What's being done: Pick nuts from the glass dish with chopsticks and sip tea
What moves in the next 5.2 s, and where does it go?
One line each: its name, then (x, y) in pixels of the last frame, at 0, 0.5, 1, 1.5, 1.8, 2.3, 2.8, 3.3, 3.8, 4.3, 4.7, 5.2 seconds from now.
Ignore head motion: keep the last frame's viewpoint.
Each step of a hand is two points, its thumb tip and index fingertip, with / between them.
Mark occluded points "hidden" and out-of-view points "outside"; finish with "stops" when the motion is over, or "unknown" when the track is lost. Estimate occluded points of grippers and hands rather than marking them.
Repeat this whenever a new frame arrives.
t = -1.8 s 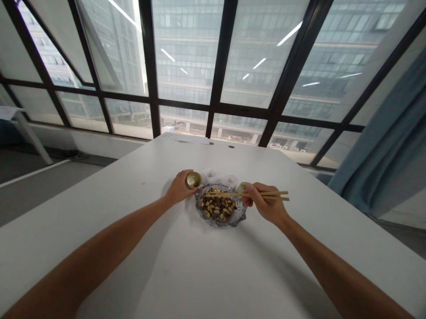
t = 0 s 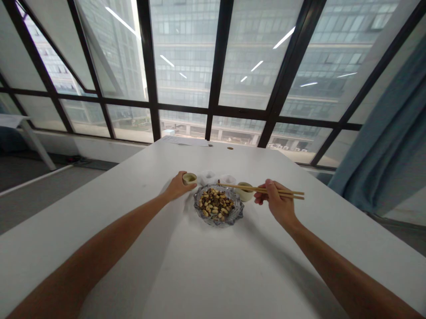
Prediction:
wooden chopsticks: (261, 190) (266, 186) (252, 177) (262, 189) (247, 192) (244, 193) (254, 194) (250, 197) (254, 192) (251, 195) (258, 185) (257, 194)
left hand: (195, 184)/(188, 173) (210, 180)/(208, 166) (211, 181)/(214, 165) (211, 180)/(208, 167) (206, 178)/(202, 171) (196, 184)/(187, 172) stops
right hand: (267, 179)/(259, 188) (273, 175)/(264, 185) (257, 168)/(251, 177) (255, 171)/(258, 191) (241, 180)/(244, 195) (244, 181)/(243, 194) (246, 182)/(249, 199) (240, 190)/(246, 203) (246, 184)/(250, 198) (241, 187)/(246, 200) (256, 170)/(255, 185) (249, 186)/(252, 198)

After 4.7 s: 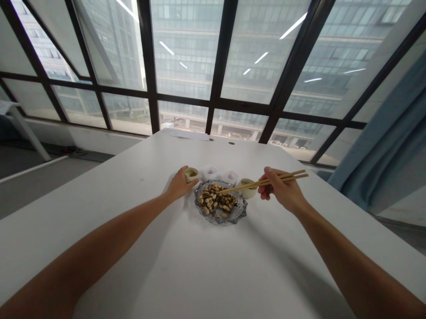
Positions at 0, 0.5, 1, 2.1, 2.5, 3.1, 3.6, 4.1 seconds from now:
wooden chopsticks: (264, 183) (263, 193) (266, 191) (298, 173) (287, 180) (278, 182) (270, 186) (261, 189)
green ceramic teacup: (191, 175) (191, 175) (193, 176) (201, 179) (201, 179) (201, 179) (193, 175) (194, 175)
left hand: (197, 180)/(189, 167) (196, 180)/(187, 167) (196, 183)/(192, 167) (248, 196)/(256, 175) (247, 195)/(252, 174) (209, 169)/(210, 162) (195, 178)/(188, 168) (196, 178)/(189, 167)
right hand: (264, 167)/(260, 183) (255, 184)/(257, 196) (260, 180)/(258, 194) (287, 158)/(289, 175) (274, 170)/(281, 183) (269, 170)/(268, 185) (255, 178)/(258, 192) (250, 182)/(255, 196)

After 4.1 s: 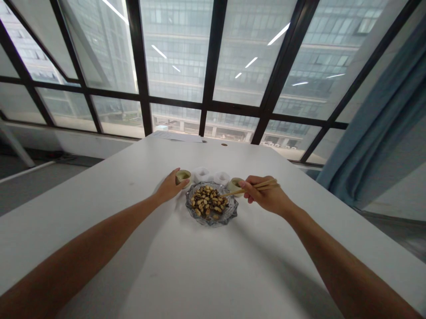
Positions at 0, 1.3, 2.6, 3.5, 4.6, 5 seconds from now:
wooden chopsticks: (249, 189) (278, 175) (238, 195) (251, 190) (258, 194) (260, 183)
right hand: (238, 182)/(245, 195) (268, 162)/(267, 178) (230, 188)/(240, 198) (242, 183)/(249, 193) (247, 185)/(256, 197) (247, 176)/(252, 187)

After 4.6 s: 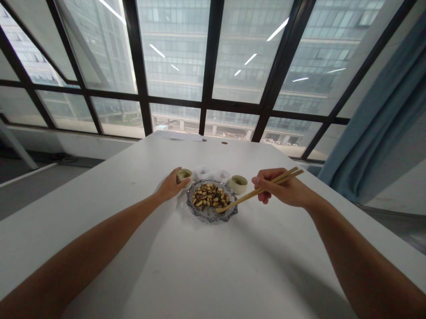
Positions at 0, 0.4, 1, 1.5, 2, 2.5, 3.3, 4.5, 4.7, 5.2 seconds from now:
wooden chopsticks: (260, 190) (261, 179) (257, 182) (252, 185) (251, 187) (258, 183) (251, 185) (214, 182) (219, 176) (230, 191)
right hand: (249, 182)/(258, 193) (248, 172)/(254, 183) (241, 178)/(248, 187) (242, 180)/(249, 191) (238, 183)/(246, 192) (245, 176)/(252, 188) (239, 179)/(248, 192) (208, 182)/(211, 187) (215, 168)/(218, 180) (223, 183)/(231, 197)

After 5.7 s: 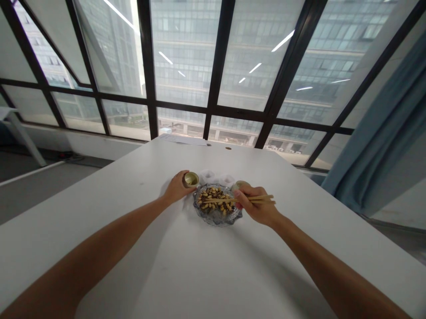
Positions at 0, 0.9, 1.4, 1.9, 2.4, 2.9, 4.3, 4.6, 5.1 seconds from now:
wooden chopsticks: (237, 199) (251, 196) (256, 199) (257, 196) (261, 185) (236, 177) (253, 186) (261, 181) (259, 183)
left hand: (196, 187)/(190, 172) (196, 187)/(190, 172) (194, 185)/(187, 172) (195, 179)/(189, 165) (207, 179)/(213, 163) (208, 179)/(211, 164) (194, 179)/(183, 168) (194, 182)/(183, 169) (194, 184)/(185, 172)
right hand: (233, 191)/(240, 207) (259, 183)/(253, 196) (264, 188)/(259, 200) (266, 185)/(258, 196) (270, 174)/(262, 187) (234, 171)/(234, 180) (246, 175)/(249, 190) (256, 167)/(254, 182) (252, 172)/(252, 186)

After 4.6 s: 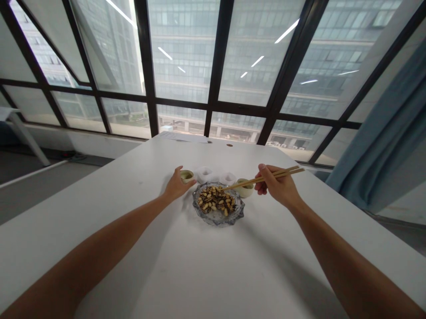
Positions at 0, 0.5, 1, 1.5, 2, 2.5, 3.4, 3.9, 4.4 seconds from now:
wooden chopsticks: (263, 179) (261, 182) (259, 188) (264, 180) (267, 180) (272, 178) (242, 172) (257, 184) (261, 194)
left hand: (195, 180)/(183, 167) (195, 182)/(185, 170) (193, 185)/(187, 169) (195, 181)/(186, 170) (192, 179)/(182, 167) (209, 178)/(206, 161) (208, 178)/(210, 163) (204, 178)/(201, 167) (193, 179)/(187, 167)
right hand: (258, 164)/(256, 180) (253, 169)/(254, 185) (246, 179)/(252, 195) (255, 166)/(256, 184) (259, 163)/(262, 181) (264, 160)/(265, 179) (236, 163)/(235, 174) (248, 174)/(246, 188) (255, 183)/(252, 194)

